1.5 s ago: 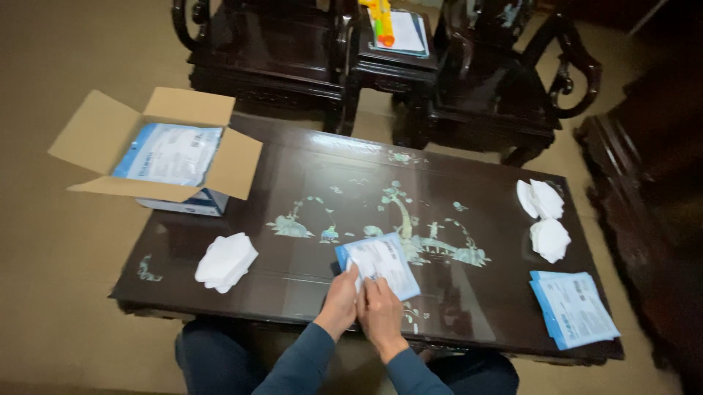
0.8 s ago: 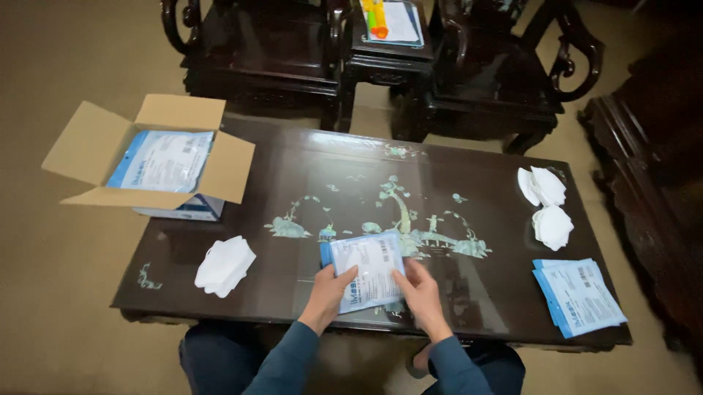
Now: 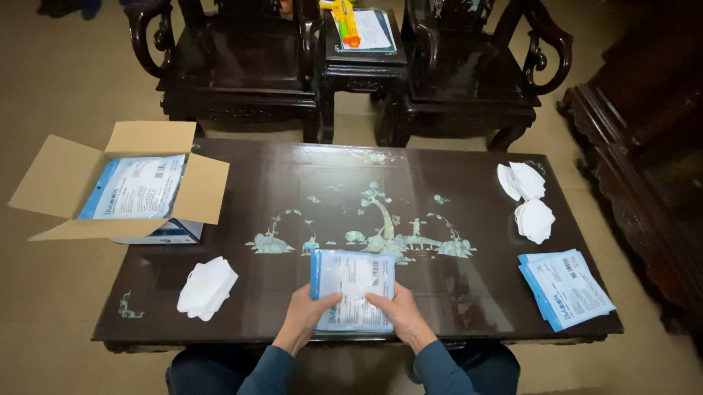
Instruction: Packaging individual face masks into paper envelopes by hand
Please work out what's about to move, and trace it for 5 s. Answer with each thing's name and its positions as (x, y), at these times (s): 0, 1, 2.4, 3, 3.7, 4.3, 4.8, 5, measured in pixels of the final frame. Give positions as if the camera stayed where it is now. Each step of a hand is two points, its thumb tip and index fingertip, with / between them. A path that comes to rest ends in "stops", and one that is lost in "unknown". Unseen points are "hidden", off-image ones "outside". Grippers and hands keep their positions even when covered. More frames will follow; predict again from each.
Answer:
blue and white mask pouch: (353, 290) (362, 284) (356, 269) (385, 266) stops
white folded face mask: (209, 287) (209, 287) (209, 287) (209, 287) (207, 282) (230, 272) (333, 276) (327, 273)
left hand: (341, 294)/(338, 288) (350, 291)/(343, 275) (328, 284)/(325, 276) (267, 268)/(261, 257) (220, 287)/(210, 274) (217, 276)/(224, 280) (316, 278)/(328, 270) (297, 268)/(317, 266)
right hand: (367, 296)/(368, 282) (371, 301)/(373, 300) (354, 285)/(366, 260) (364, 282)/(369, 266) (364, 283)/(371, 267) (392, 275)/(402, 261) (348, 293)/(342, 294) (348, 282)/(345, 285)

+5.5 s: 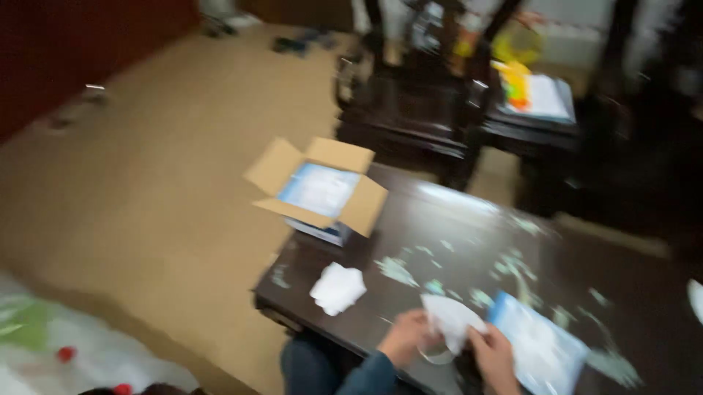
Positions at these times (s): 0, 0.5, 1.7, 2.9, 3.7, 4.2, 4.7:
blue and white mask pouch: (536, 345) (536, 345) (536, 345) (536, 345) (533, 340) (523, 331) (510, 338)
white folded face mask: (453, 320) (448, 323) (457, 338) (445, 334) (437, 332) (477, 338) (469, 342)
left hand: (440, 334)/(444, 324) (437, 329)/(426, 308) (449, 338)/(446, 337) (447, 324)/(446, 330) (440, 323)/(440, 332) (480, 331)/(477, 330) (468, 335)/(465, 346)
right hand: (468, 329)/(470, 338) (452, 341)/(457, 327) (469, 344)/(469, 340) (481, 324)/(480, 326) (487, 340)/(503, 334) (497, 364)/(499, 356) (487, 359)/(489, 362)

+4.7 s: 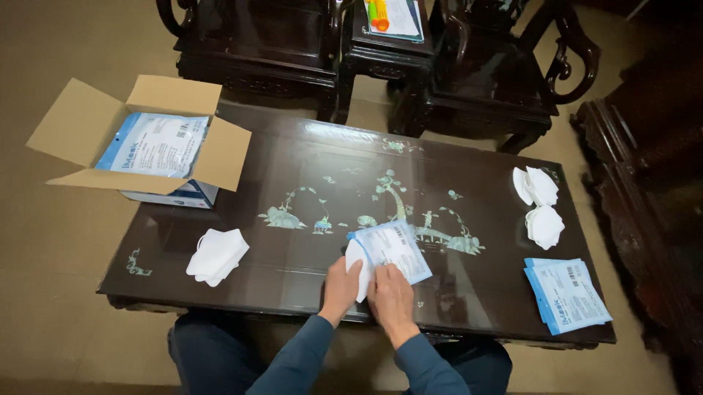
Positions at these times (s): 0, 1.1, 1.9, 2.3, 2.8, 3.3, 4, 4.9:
blue and white mask pouch: (390, 255) (374, 265) (370, 274) (366, 273) (364, 259) (354, 255) (380, 235) (373, 235)
left hand: (357, 263)/(356, 272) (364, 263)/(370, 262) (363, 261)/(371, 269) (357, 268)/(355, 271) (358, 263)/(339, 250) (346, 267)/(332, 246) (360, 248)/(339, 230) (328, 252)/(323, 237)
right hand: (376, 277)/(378, 279) (357, 292)/(357, 292) (392, 271)/(390, 268) (389, 271)/(387, 268) (383, 264)/(395, 253) (352, 289)/(362, 256) (381, 263)/(383, 257) (367, 251)/(382, 228)

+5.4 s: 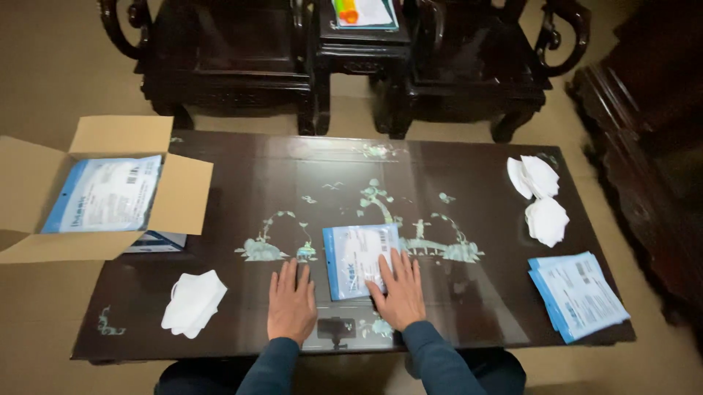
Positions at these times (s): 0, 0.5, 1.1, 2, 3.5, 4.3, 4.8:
white folded face mask: (194, 303) (194, 303) (195, 295) (340, 287) (334, 305) (321, 310) (318, 278)
left hand: (312, 288)/(306, 266) (311, 288)/(305, 268) (212, 304)/(195, 292) (310, 293)/(334, 281) (327, 311)/(327, 308) (320, 308)/(329, 306) (324, 278)/(322, 276)
right hand: (369, 285)/(380, 256) (371, 285)/(382, 258) (376, 286)/(384, 265) (362, 307)/(358, 306) (363, 302)/(363, 298) (349, 288)/(351, 285) (348, 284)/(355, 282)

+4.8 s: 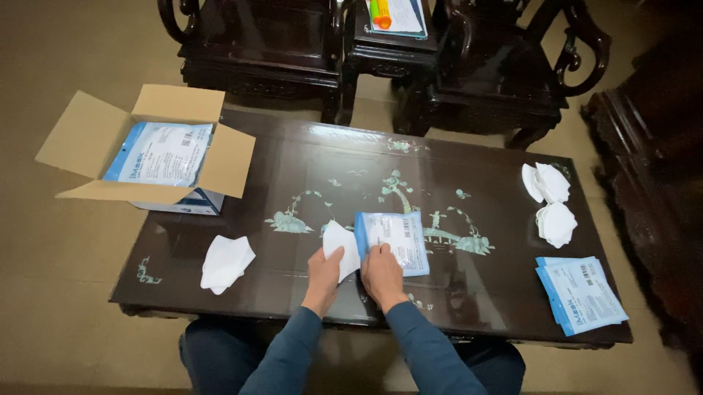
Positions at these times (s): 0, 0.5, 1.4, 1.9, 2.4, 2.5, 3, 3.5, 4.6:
blue and white mask pouch: (392, 244) (387, 241) (382, 254) (383, 260) (372, 260) (370, 264) (374, 268) (373, 274) (370, 285)
white folded face mask: (341, 250) (354, 257) (356, 259) (362, 265) hidden hidden hidden hidden hidden
left hand: (348, 249)/(344, 248) (357, 258)/(358, 259) (359, 259)/(370, 256) (359, 255)/(377, 257) (368, 262)/(368, 273) (365, 264)/(365, 274) (363, 266)/(339, 279) (362, 273)/(348, 277) (363, 279)/(359, 273)
right hand: (367, 259)/(374, 259) (376, 263)/(379, 270) (368, 278)/(368, 268) (371, 278)/(372, 268) (360, 291)/(360, 283) (377, 279)/(382, 272) (403, 268)/(394, 264) (387, 281)/(387, 270) (385, 279)/(385, 273)

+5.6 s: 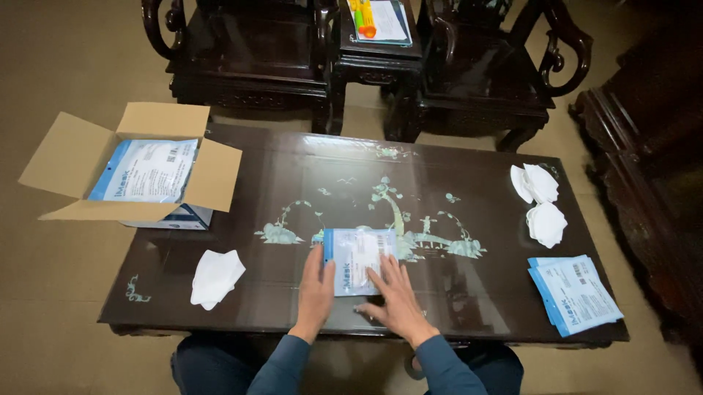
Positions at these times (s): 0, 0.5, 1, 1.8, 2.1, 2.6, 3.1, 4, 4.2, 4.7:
blue and white mask pouch: (360, 261) (360, 261) (361, 261) (382, 254) stops
white folded face mask: (218, 278) (218, 278) (218, 278) (218, 278) (221, 269) (218, 272) (217, 271) (238, 277) (302, 292) (350, 271)
left hand: (331, 265)/(320, 247) (359, 276)/(354, 253) (321, 278)/(315, 257) (310, 274)/(306, 259) (222, 274)/(207, 262) (216, 281)/(197, 273) (219, 281)/(199, 273) (235, 281)/(232, 289) (296, 285)/(291, 287) (345, 284)/(341, 280)
right hand: (362, 303)/(368, 265) (361, 275)/(364, 254) (365, 275)/(377, 251) (387, 271)/(392, 259) (387, 271)/(392, 259) (387, 271)/(392, 259) (388, 271)/(392, 259) (384, 273)/(396, 256) (363, 271)/(355, 265) (354, 285)/(355, 284)

